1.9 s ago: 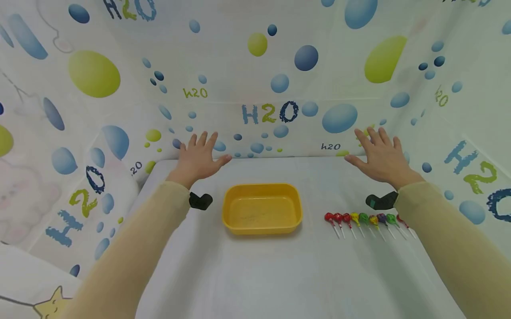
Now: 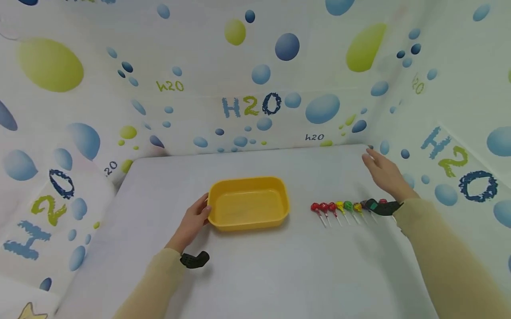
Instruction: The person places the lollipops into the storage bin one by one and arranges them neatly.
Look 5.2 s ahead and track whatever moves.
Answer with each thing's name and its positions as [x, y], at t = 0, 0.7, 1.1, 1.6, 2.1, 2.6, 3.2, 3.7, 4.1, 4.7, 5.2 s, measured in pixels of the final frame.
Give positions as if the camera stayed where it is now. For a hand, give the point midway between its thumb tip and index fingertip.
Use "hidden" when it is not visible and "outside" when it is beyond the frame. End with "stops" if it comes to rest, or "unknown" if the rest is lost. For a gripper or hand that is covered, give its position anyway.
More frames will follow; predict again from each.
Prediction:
red lollipop: [382, 203] [382, 203] [382, 201] [383, 202] [386, 198] [386, 187] [370, 175] [341, 163] [293, 163] [234, 193] [224, 203]
right hand: [359, 152] [378, 197] [376, 199] [376, 200] [379, 197] [379, 186] [366, 176] [337, 165] [289, 165] [227, 196] [219, 203]

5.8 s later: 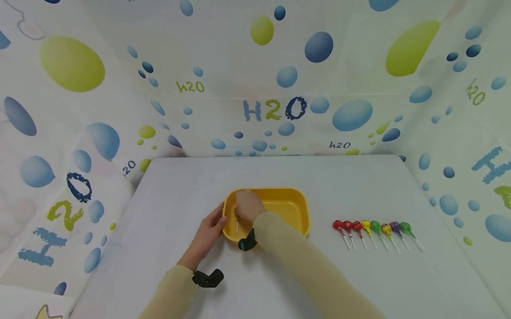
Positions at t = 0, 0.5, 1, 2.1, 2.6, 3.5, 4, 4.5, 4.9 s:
green lollipop: [406, 229] [406, 229] [406, 229] [406, 229] [406, 229] [406, 229] [408, 228] [414, 218] [397, 203]
right hand: [232, 208] [231, 209] [231, 210] [392, 181] [418, 212] [401, 227] [403, 228] [407, 219] [391, 203]

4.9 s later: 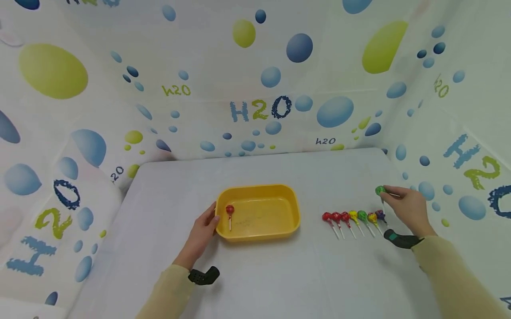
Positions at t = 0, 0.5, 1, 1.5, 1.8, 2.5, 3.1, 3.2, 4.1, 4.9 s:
green lollipop: [380, 191] [319, 176] [258, 190] [239, 211] [237, 215] stops
right hand: [375, 192] [314, 175] [252, 191] [234, 211] [233, 216] [228, 220] [228, 219] [229, 219] [301, 185] [377, 206]

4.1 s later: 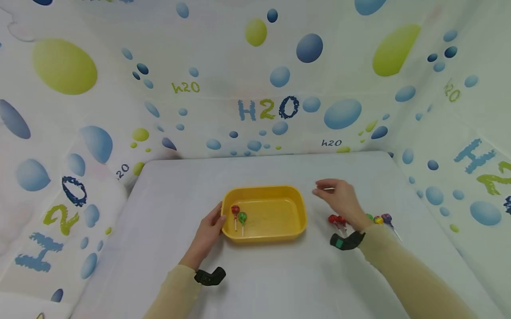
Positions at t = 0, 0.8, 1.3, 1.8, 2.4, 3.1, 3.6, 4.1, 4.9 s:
purple lollipop: [386, 219] [386, 219] [386, 219] [387, 217] [390, 203] [314, 189] [262, 197] [249, 209] [248, 210]
right hand: [308, 187] [385, 210] [381, 216] [382, 217] [385, 201] [310, 187] [256, 197] [243, 209] [240, 209]

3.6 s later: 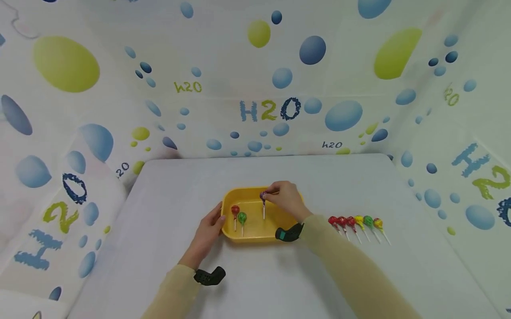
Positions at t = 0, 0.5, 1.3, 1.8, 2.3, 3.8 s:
purple lollipop: [263, 197] [251, 209] stops
right hand: [257, 197] [244, 209] [241, 209] [241, 208] [246, 201] [374, 223]

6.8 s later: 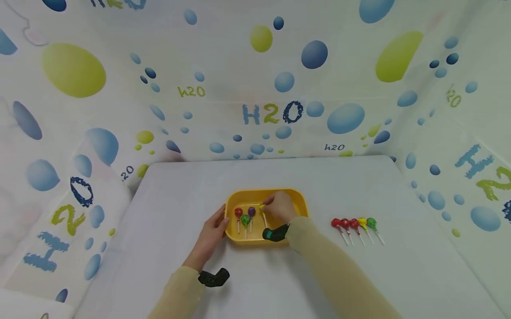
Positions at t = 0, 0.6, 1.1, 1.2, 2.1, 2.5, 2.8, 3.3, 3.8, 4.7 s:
right hand: [256, 208] [254, 208] [252, 207] [251, 206] [250, 205] [251, 206] [253, 203] [298, 186] [370, 189] [364, 220]

